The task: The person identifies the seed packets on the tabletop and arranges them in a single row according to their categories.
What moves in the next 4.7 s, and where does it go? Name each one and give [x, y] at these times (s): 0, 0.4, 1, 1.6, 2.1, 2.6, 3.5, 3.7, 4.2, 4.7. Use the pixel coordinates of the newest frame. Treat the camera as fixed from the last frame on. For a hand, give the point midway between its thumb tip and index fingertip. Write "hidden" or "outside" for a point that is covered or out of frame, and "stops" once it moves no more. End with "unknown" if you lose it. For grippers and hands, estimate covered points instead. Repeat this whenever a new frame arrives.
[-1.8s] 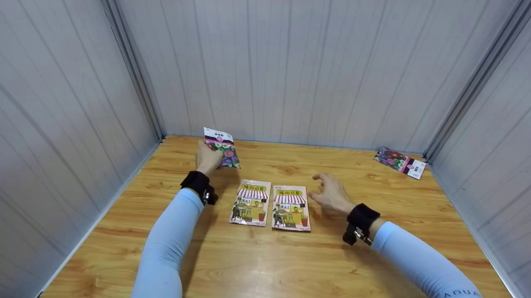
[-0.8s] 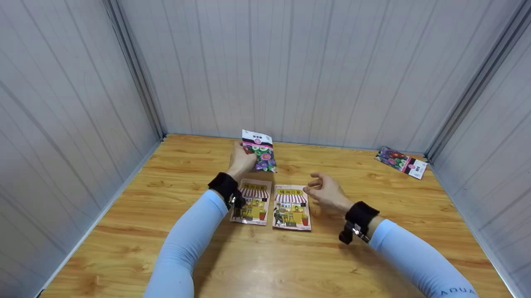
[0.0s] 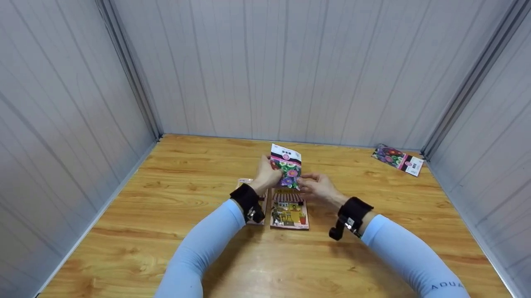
purple flower seed packet: [286, 167] [291, 171] [292, 174] [288, 185] [289, 198] [297, 208] [305, 190] [307, 187] [318, 187] [331, 190]
left hand: [274, 163] [283, 169] [274, 158] [282, 160] [290, 183] [290, 191] [291, 183] [291, 182] [300, 185] [312, 184]
right hand: [296, 178] [300, 180] [306, 176] [303, 183] [301, 190] [304, 189] [315, 177] [318, 177] [327, 175] [334, 176]

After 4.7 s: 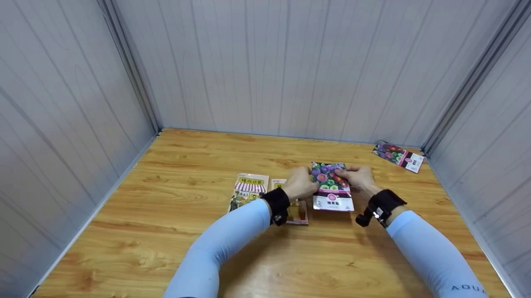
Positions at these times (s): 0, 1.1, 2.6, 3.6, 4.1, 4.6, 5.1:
purple flower seed packet: [331, 186] [333, 203] stops
left hand: [311, 179] [317, 198] [324, 204] [328, 212] [326, 214] [320, 213] [318, 212]
right hand: [334, 172] [337, 188] [346, 176] [360, 171] [374, 167] [393, 167] [394, 167]

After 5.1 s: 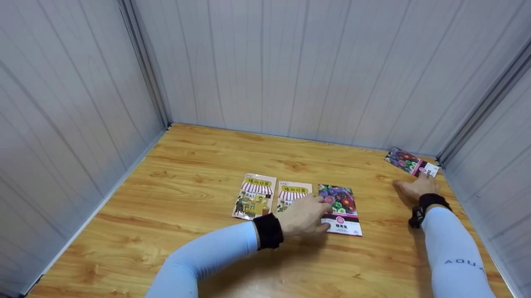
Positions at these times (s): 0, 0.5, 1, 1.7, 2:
purple flower seed packet: [412, 164] [412, 163] [412, 165] [417, 169] [421, 173]

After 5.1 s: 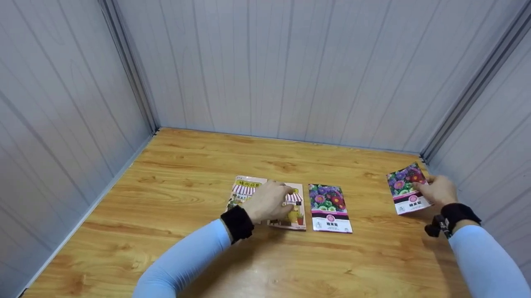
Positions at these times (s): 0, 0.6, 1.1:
purple flower seed packet: [410, 189] [388, 196] [379, 209]
left hand: [290, 198] [273, 189] [266, 184]
right hand: [419, 181] [392, 193] [382, 207]

